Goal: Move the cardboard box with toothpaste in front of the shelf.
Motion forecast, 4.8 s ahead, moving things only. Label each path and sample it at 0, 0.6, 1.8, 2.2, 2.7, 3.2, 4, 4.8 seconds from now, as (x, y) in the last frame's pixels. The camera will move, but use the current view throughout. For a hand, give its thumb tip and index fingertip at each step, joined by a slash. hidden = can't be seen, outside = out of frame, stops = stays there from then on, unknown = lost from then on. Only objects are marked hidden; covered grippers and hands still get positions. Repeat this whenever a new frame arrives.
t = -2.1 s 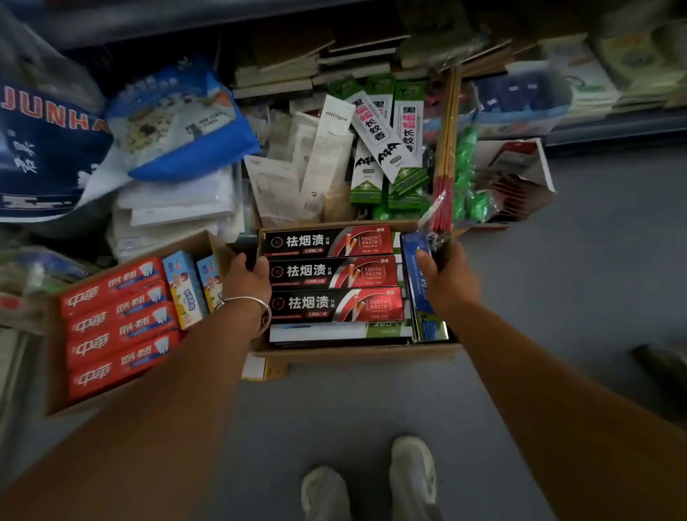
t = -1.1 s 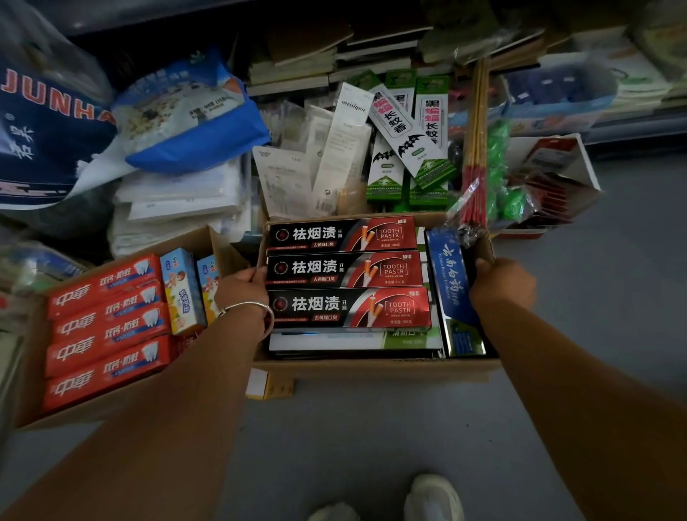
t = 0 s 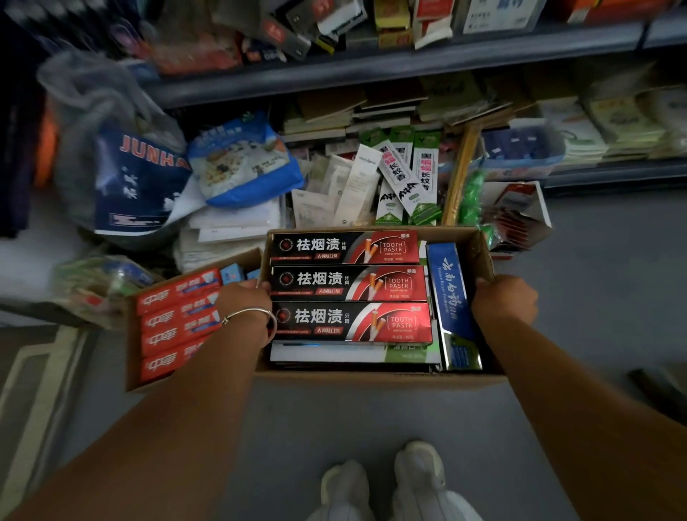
cardboard box of black and blue toothpaste: (376, 305) (363, 315) hidden hidden hidden hidden hidden hidden
left hand: (266, 280)/(264, 281) (111, 335)/(109, 349) unknown
right hand: (482, 276)/(486, 289) (555, 195)/(563, 219) unknown

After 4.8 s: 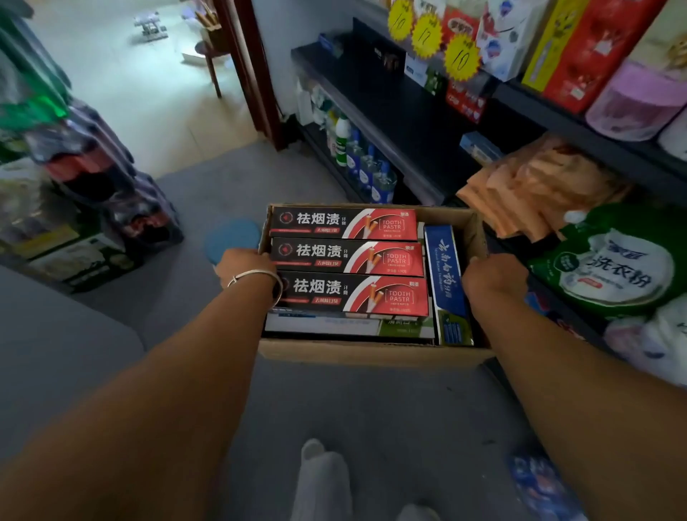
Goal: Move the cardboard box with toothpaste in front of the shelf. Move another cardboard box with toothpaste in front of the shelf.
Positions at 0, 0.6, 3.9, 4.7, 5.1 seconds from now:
cardboard box of black and blue toothpaste: (375, 280) (335, 184) (320, 196) (312, 171) (312, 171)
left hand: (262, 254)/(259, 257) (270, 152)/(269, 156) (311, 170)/(312, 169) (320, 157)/(341, 142) (350, 152)/(379, 144)
right hand: (475, 256)/(491, 266) (406, 185)/(420, 197) (338, 204)/(342, 211) (335, 169)/(354, 157) (369, 157)/(392, 148)

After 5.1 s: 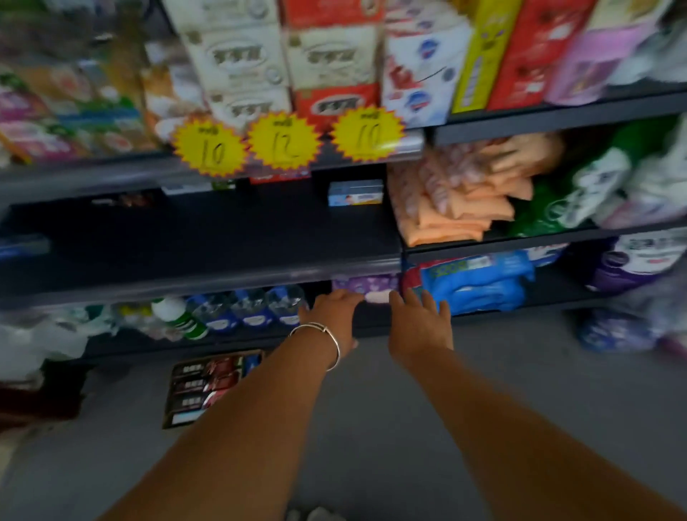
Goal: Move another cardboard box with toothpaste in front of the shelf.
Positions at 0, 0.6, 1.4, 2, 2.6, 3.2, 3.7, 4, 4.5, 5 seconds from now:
left hand: (353, 342)/(362, 292) outside outside outside outside outside outside outside outside outside
right hand: (399, 322)/(395, 282) outside outside outside outside outside outside outside outside outside

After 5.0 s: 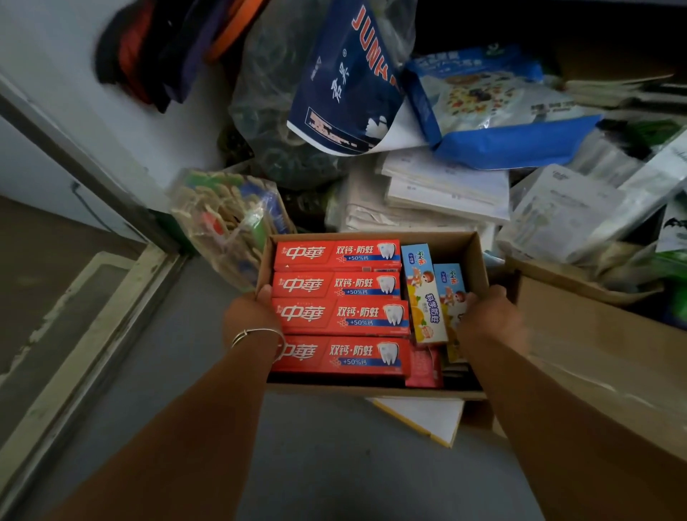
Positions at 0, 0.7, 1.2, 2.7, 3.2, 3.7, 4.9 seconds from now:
cardboard box of red toothpaste: (370, 313) (374, 299) (401, 257) hidden hidden hidden hidden
left hand: (263, 283)/(259, 305) (234, 260)/(233, 289) unknown
right hand: (473, 292)/(481, 303) (529, 260)/(524, 277) unknown

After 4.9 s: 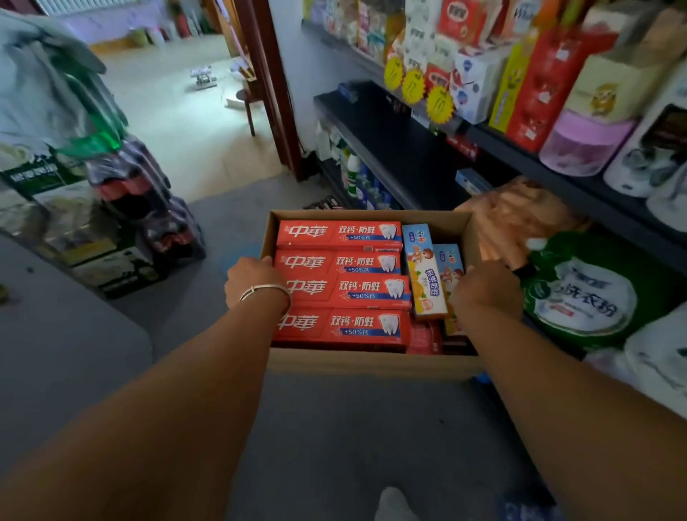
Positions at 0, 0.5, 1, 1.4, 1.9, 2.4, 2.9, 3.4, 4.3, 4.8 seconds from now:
cardboard box of red toothpaste: (370, 290) (330, 196) (330, 167) (334, 161) (348, 201) (358, 243) (352, 254) (357, 260) (355, 258) (357, 251)
left hand: (265, 255)/(260, 274) (262, 165)/(259, 181) (284, 137)/(281, 150) (303, 131)/(300, 142) (330, 171)/(326, 178) (344, 215)/(341, 221) (339, 225)/(337, 229) (346, 232)/(343, 235) (343, 235)/(349, 230) (337, 196)/(346, 187)
right hand: (474, 264)/(482, 273) (397, 181)/(408, 190) (376, 163)/(385, 172) (369, 165)/(376, 174) (372, 213)/(377, 221) (376, 255)/(379, 262) (369, 267)/(373, 272) (372, 272)/(376, 278) (366, 262)/(379, 264) (349, 210)/(360, 198)

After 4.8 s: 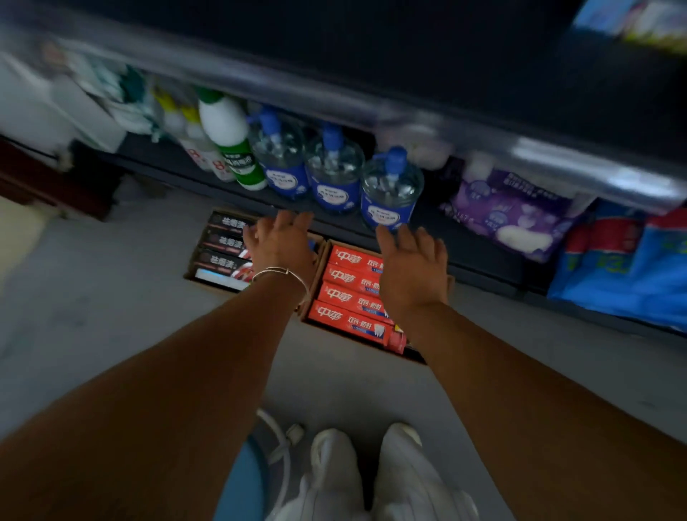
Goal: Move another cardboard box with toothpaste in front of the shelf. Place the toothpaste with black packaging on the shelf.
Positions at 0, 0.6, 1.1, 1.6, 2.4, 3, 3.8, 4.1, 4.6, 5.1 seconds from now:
black and red toothpaste carton: (232, 222) (232, 222) (232, 222) (232, 222) (232, 222) (232, 222) (243, 226) (243, 220) (256, 209) (264, 211)
left hand: (308, 245)/(305, 206) (153, 32)/outside outside outside (151, 117)/(157, 94) (213, 210)/(221, 196) (229, 223)/(237, 209) (225, 227)/(231, 214) (235, 250)/(248, 231) (238, 251)/(254, 231)
right hand: (393, 270)/(386, 216) (306, 66)/outside outside outside (171, 121)/(177, 106) (228, 223)/(236, 207) (251, 238)/(257, 220) (251, 236)/(260, 214) (262, 230)/(276, 208) (268, 231)/(282, 210)

